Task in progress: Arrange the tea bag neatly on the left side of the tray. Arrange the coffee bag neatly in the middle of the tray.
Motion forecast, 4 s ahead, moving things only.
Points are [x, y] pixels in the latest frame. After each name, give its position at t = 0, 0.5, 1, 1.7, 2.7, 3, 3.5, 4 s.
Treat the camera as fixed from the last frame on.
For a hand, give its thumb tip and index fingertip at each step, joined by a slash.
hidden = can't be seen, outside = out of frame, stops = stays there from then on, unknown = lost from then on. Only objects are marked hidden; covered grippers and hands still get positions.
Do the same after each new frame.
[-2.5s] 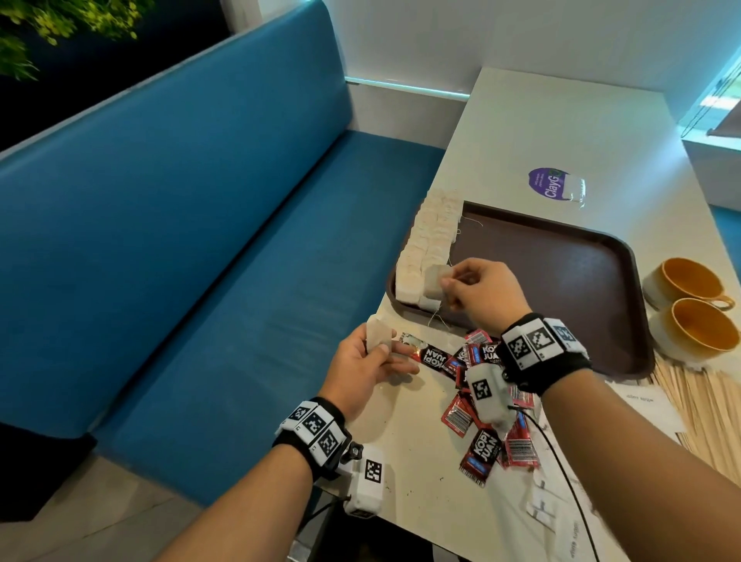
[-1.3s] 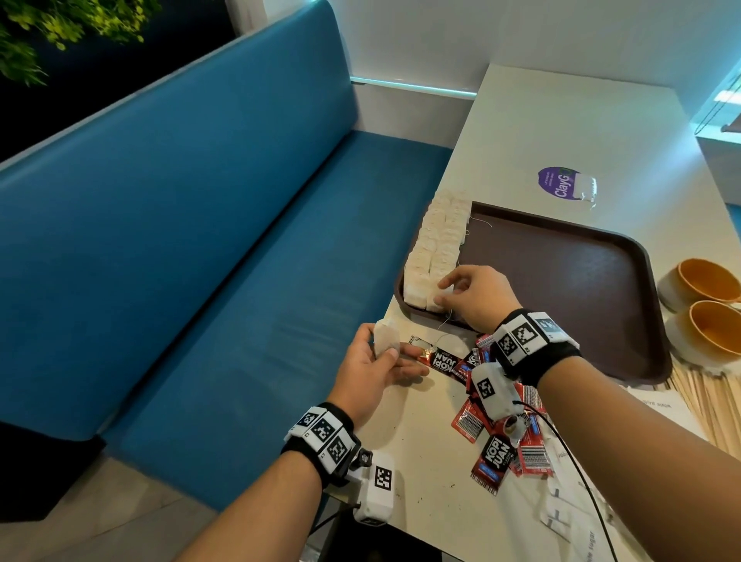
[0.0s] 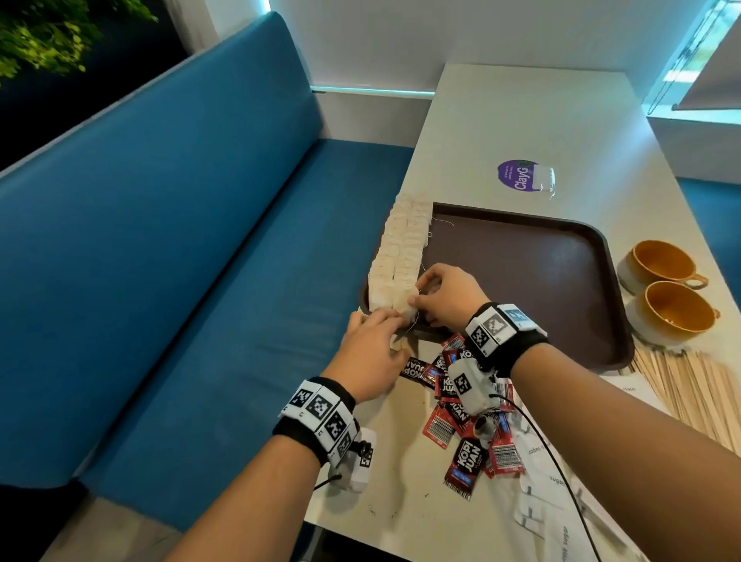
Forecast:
bunch of red coffee sachets: [467, 423] [467, 423] [467, 423] [467, 423] [466, 398] stops
left hand: [408, 343]/[410, 314] [407, 337]/[404, 307] [402, 322]/[372, 279] [383, 315]/[371, 270] [434, 366]/[451, 364] [472, 394]/[486, 374] [460, 397]/[461, 390] [486, 375]/[471, 355]
right hand: [409, 297]/[419, 288] [411, 298]/[419, 286] [419, 293]/[422, 293] [433, 267]/[442, 259] [498, 375]/[484, 363] [467, 439]/[483, 401] [479, 436]/[506, 416] [485, 448]/[498, 420]

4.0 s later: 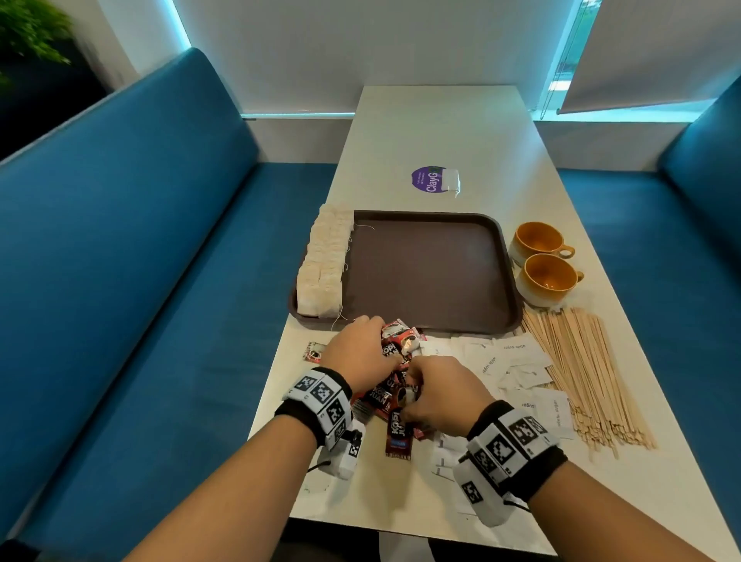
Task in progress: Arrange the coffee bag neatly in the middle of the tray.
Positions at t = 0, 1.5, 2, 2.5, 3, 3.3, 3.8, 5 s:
bunch of red coffee sachets: [395, 382] [399, 385] [406, 386] [380, 368] [378, 355] [369, 354] [382, 358] [359, 358]
left hand: [399, 352]/[386, 337] [391, 424]/[391, 388] [393, 426]/[390, 400] [340, 369]/[344, 362] [371, 361]/[356, 347] [371, 364]/[365, 350] [379, 365]/[363, 346] [342, 381]/[342, 378]
right hand: [401, 414]/[410, 388] [408, 399]/[426, 396] [447, 380]/[428, 357] [412, 350]/[428, 375] [381, 362]/[394, 339] [383, 361]/[397, 349] [408, 331]/[412, 321] [386, 375]/[386, 371]

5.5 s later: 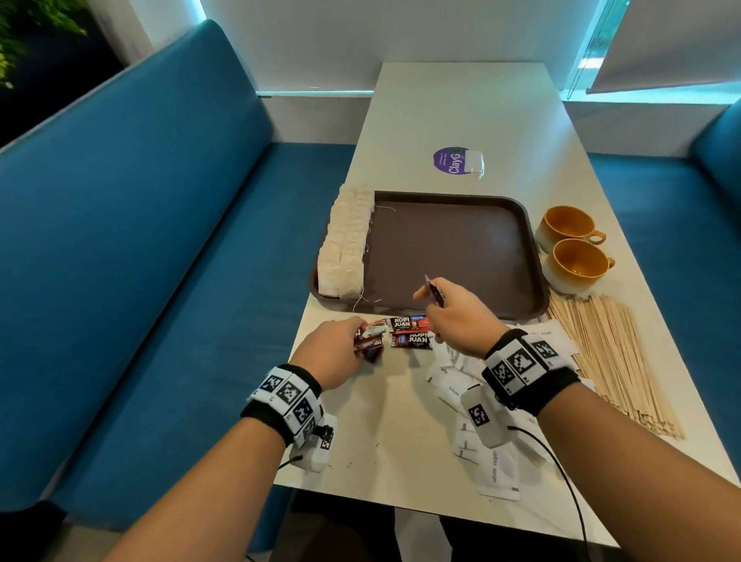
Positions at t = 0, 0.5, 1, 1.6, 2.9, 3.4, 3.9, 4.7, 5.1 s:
bunch of red coffee sachets: [376, 338] [372, 351] [396, 348] [330, 329] [405, 361] [395, 366] [369, 351] [343, 334] [346, 337]
red Kopi Juan coffee sachet: hidden hidden hidden hidden hidden hidden [393, 347] [390, 331] [402, 329]
left hand: [364, 350]/[367, 335] [357, 343]/[349, 347] [381, 362]/[364, 351] [343, 342]/[342, 340] [436, 400]/[441, 380] [420, 373]/[431, 365] [398, 362]/[400, 344] [379, 342]/[384, 331] [385, 345]/[389, 332]
right hand: [431, 300]/[419, 301] [414, 361]/[394, 359] [418, 363]/[410, 346] [395, 327]/[403, 316] [377, 329]/[372, 303] [376, 324]/[368, 316] [395, 345]/[399, 339] [404, 343]/[392, 334] [425, 315]/[421, 313]

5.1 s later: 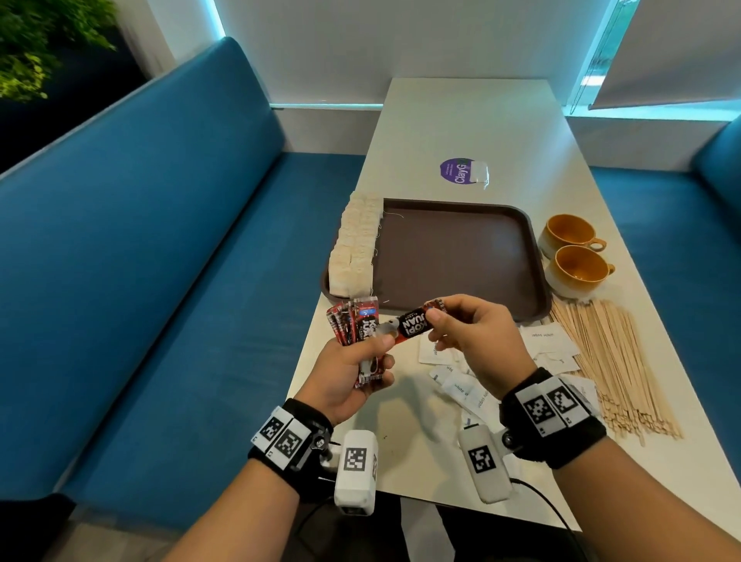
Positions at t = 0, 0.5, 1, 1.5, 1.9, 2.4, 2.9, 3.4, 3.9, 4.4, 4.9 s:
bunch of red coffee sachets: [358, 331] [364, 332] [351, 314] [352, 310] [352, 325] [349, 321] [353, 323] [351, 327] [352, 319] [343, 317] [342, 319]
red Kopi Juan coffee sachet: [411, 323] [414, 374] [411, 329] [410, 317] [422, 262] [409, 204] stops
red Kopi Juan coffee sachet: hidden hidden hidden hidden hidden hidden [366, 320] [366, 323] [370, 317] [387, 306] [389, 326]
left hand: [394, 340]/[398, 328] [402, 339]/[396, 337] [389, 324]/[386, 317] [388, 318]/[381, 319] [377, 331]/[378, 323] [375, 324]/[373, 339] [374, 334]/[373, 337] [372, 337]/[370, 338] [373, 331]/[368, 321] [373, 330]/[372, 325] [373, 334]/[364, 324]
right hand: [433, 312]/[429, 311] [405, 353]/[419, 322] [438, 345]/[440, 336] [441, 325]/[441, 312] [451, 272]/[453, 260] [421, 206]/[428, 200] [408, 210]/[420, 204] [407, 211]/[424, 203] [386, 260]/[387, 255] [389, 325]/[394, 324] [410, 320]/[418, 313]

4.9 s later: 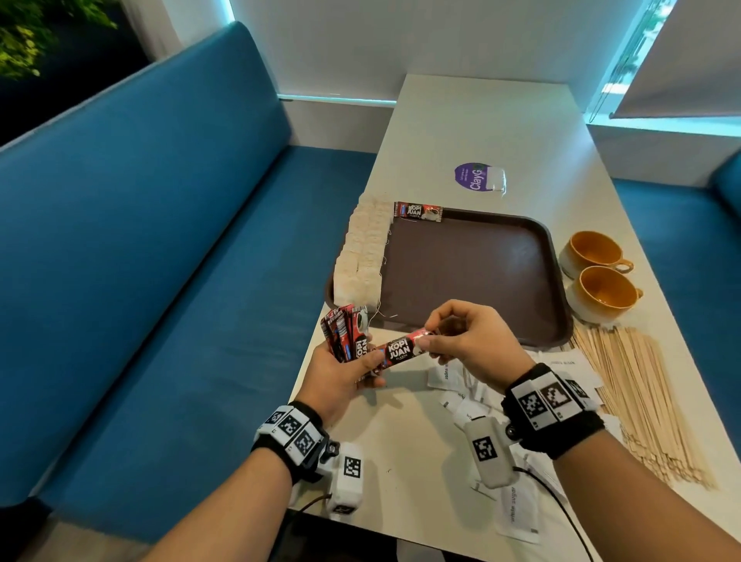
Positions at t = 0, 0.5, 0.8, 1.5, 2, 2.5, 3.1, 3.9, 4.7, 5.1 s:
red Kopi Juan coffee sachet: [401, 349] [414, 290] [428, 215] [414, 212] stops
red Kopi Juan coffee sachet: hidden hidden hidden [367, 340] [367, 338] [367, 340] [380, 342] [400, 328] [415, 221] [412, 225]
left hand: [381, 354]/[371, 342] [371, 339]/[369, 330] [364, 342]/[371, 331] [364, 344]/[371, 333] [367, 341]/[374, 331] [363, 343]/[370, 332] [370, 354]/[373, 347] [366, 343]/[369, 335] stops
right hand: [422, 343]/[432, 335] [443, 292]/[443, 279] [444, 223]/[452, 215] [429, 222]/[426, 215] [438, 221]/[432, 218] [432, 217]/[436, 213] [417, 294]/[413, 282] [426, 339]/[430, 329] [429, 221]/[434, 215] [422, 232]/[430, 226]

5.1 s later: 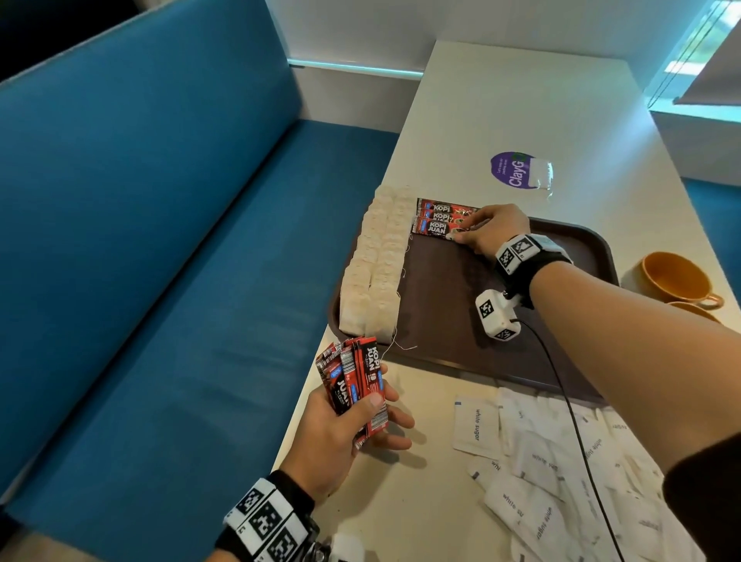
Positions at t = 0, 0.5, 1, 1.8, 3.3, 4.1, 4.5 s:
red Kopi Juan coffee sachet: hidden hidden [387, 364] [422, 401] [416, 392] [452, 244] [438, 234]
left hand: [379, 392]/[386, 375] [383, 402]/[387, 378] [382, 393]/[387, 390] [379, 383]/[382, 383] [391, 402]/[388, 394] [375, 392]/[387, 381] [378, 392]/[389, 380]
right hand: [451, 238]/[461, 231] [453, 232]/[467, 229] [445, 289]/[444, 279] [475, 406]/[438, 392] [452, 386]/[459, 372] [478, 253]/[481, 242] [449, 241]/[459, 237]

